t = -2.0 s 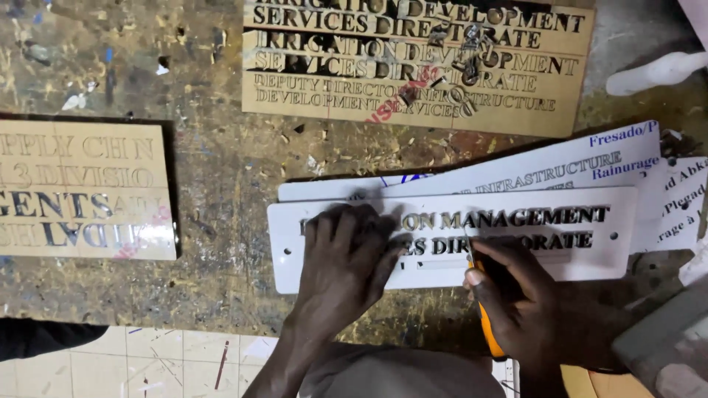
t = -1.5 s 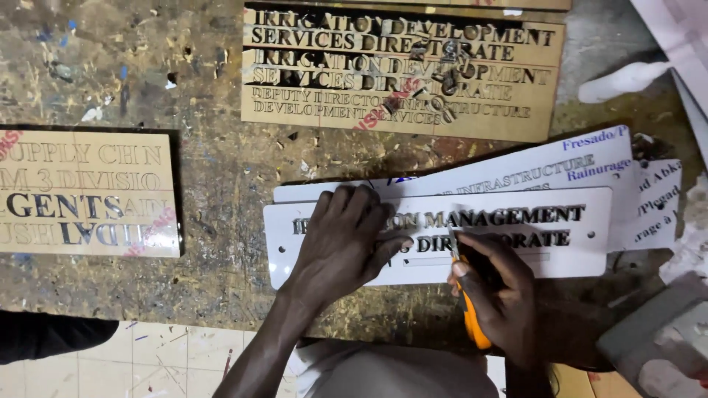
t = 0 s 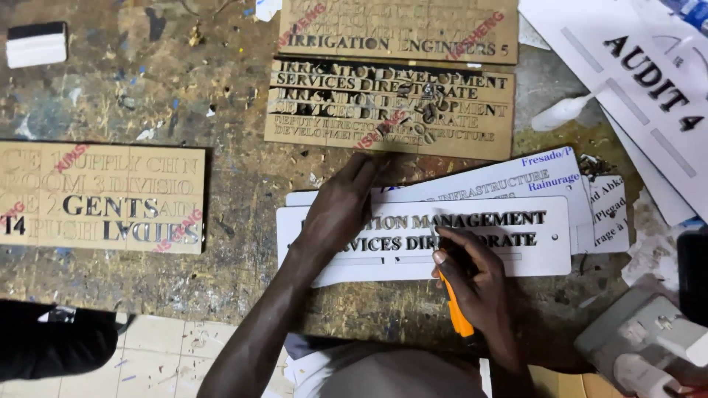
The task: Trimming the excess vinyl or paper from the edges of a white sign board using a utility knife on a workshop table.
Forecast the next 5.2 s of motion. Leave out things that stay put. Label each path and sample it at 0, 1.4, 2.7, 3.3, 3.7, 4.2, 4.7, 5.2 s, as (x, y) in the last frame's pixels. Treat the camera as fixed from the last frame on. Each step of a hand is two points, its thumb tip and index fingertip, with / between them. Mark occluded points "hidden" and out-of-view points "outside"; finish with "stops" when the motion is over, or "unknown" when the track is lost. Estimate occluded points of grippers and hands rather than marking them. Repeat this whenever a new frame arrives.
orange utility knife: (449, 283) (455, 286) (479, 264) stops
left hand: (364, 190)/(386, 156) (371, 225)/(389, 200) (383, 233)/(400, 213) (410, 246)/(420, 218) (412, 245)/(420, 217) (412, 246)/(418, 218) (415, 245)/(421, 225) (417, 244)/(421, 211)
right hand: (438, 257)/(436, 229) (448, 262)/(446, 235) (468, 265)/(445, 234) (460, 270)/(440, 238) (468, 271)/(444, 239) (467, 273)/(442, 240) (457, 270)/(441, 250) (458, 269)/(441, 248)

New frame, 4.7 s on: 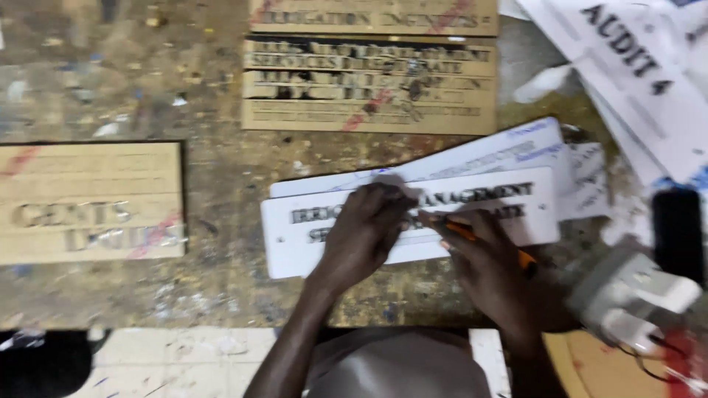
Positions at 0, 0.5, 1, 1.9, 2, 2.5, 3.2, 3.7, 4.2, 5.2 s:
orange utility knife: (476, 238) (472, 238) (474, 241) (472, 237) (473, 238) (471, 242) (470, 245) (441, 252) stops
left hand: (408, 226)/(413, 205) (410, 225)/(412, 191) (408, 223)/(411, 184) (403, 228)/(416, 210) (406, 227)/(417, 209) (406, 225)/(412, 202) stops
right hand: (449, 248)/(433, 229) (452, 246)/(434, 227) (451, 245)/(434, 227) (453, 245)/(438, 220) (449, 248)/(434, 224) (443, 247)/(432, 225) (443, 247)/(432, 229) (424, 253)/(423, 234) stops

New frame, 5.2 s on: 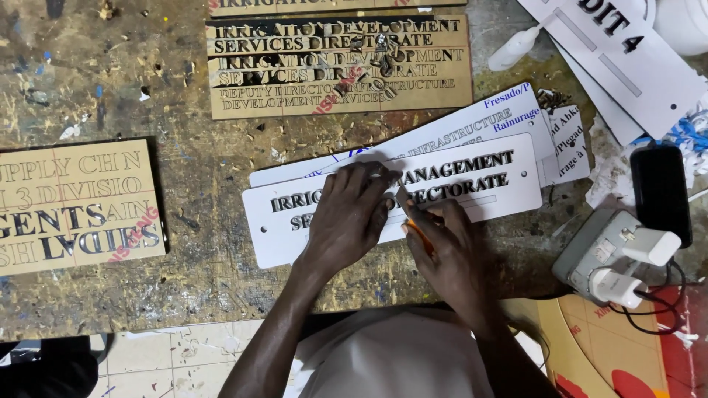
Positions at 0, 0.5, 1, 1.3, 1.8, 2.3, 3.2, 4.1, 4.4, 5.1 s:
orange utility knife: (421, 230) (421, 231) (421, 232) (418, 231) (418, 230) (422, 226) (443, 240) (439, 239) (438, 226) (429, 213)
left hand: (388, 204)/(396, 179) (387, 204)/(397, 178) (390, 204)/(394, 176) (390, 203)/(395, 178) (397, 207)/(397, 175) (385, 201)/(399, 168) (406, 169)/(409, 158) (330, 136)/(342, 128) (361, 154)/(376, 139) (398, 168)/(394, 164)
right hand: (406, 231)/(406, 210) (406, 228)/(405, 208) (407, 232)/(405, 210) (408, 229)/(405, 211) (403, 229)/(403, 207) (411, 228)/(410, 198) (435, 209)/(434, 184) (429, 207)/(418, 189) (432, 205)/(420, 179) (435, 219)/(418, 178)

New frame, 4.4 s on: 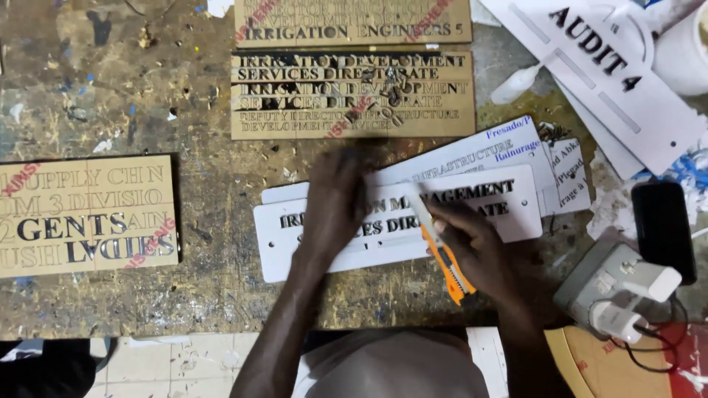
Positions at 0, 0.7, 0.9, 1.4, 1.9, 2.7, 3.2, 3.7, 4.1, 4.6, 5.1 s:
orange utility knife: (440, 249) (432, 235) (443, 222) (446, 230) stops
left hand: (370, 176)/(385, 163) (404, 192)/(401, 187) (409, 187)/(410, 180) (402, 190)/(401, 183) (404, 193)/(400, 179) (399, 194)/(398, 181) (398, 197)/(393, 182) (397, 197)/(394, 183) (404, 202)/(406, 194) (401, 207)/(405, 199) (403, 199)/(401, 195)
right hand: (435, 228)/(425, 202) (438, 242)/(423, 201) (452, 231)/(443, 196) (459, 240)/(445, 206) (459, 241)/(444, 207) (460, 243)/(447, 212) (459, 243)/(446, 214) (462, 243)/(448, 214) (462, 245)/(446, 215) (459, 248)/(440, 217) (462, 251)/(446, 216)

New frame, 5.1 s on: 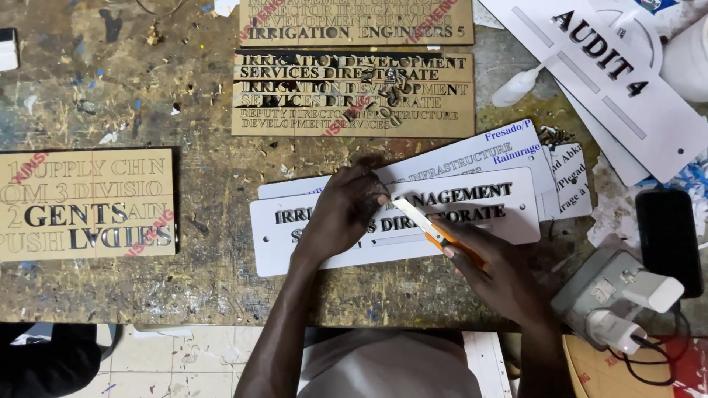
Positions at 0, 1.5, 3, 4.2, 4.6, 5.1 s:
orange utility knife: (439, 237) (442, 240) (442, 245) (441, 252) (444, 251) (437, 238)
left hand: (393, 198)/(392, 195) (375, 220)/(388, 194) (396, 204)/(397, 188) (391, 224)/(393, 198) (389, 226)/(389, 199) (385, 209)/(388, 205)
right hand: (454, 253)/(438, 217) (454, 255)/(438, 222) (450, 250)/(434, 218) (452, 260)/(431, 224) (454, 264)/(434, 231) (447, 251)/(429, 219)

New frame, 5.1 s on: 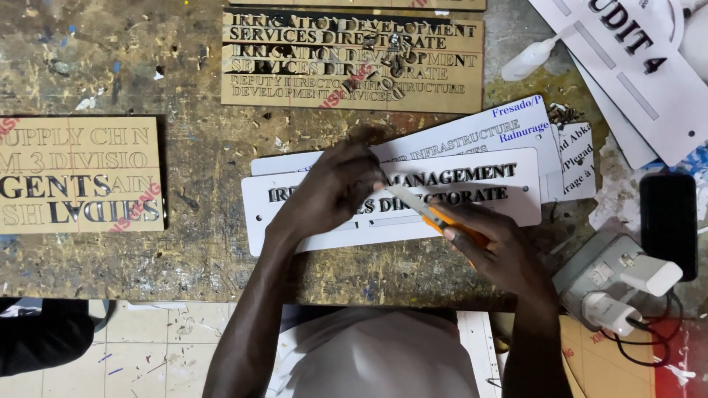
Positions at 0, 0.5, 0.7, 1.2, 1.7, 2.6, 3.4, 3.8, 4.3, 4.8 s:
orange utility knife: (439, 219) (438, 207) (438, 208) (427, 228) (423, 228) (412, 235) (402, 241) (410, 238) stops
left hand: (386, 188)/(389, 183) (335, 135)/(348, 130) (328, 130)/(329, 130) (354, 187)/(365, 178) (361, 187)/(367, 185) (368, 209)/(374, 182) (363, 209)/(369, 190) (359, 207)/(372, 193) (357, 206)/(376, 187) (363, 183)/(375, 180)
right hand: (448, 232)/(431, 199) (447, 216)/(436, 182) (447, 217)/(436, 183) (429, 241)/(420, 197) (425, 241)/(403, 211) (408, 245)/(388, 218) (403, 254)/(380, 221) (407, 247)/(394, 221) (408, 251)/(395, 218) (405, 255)/(393, 226)

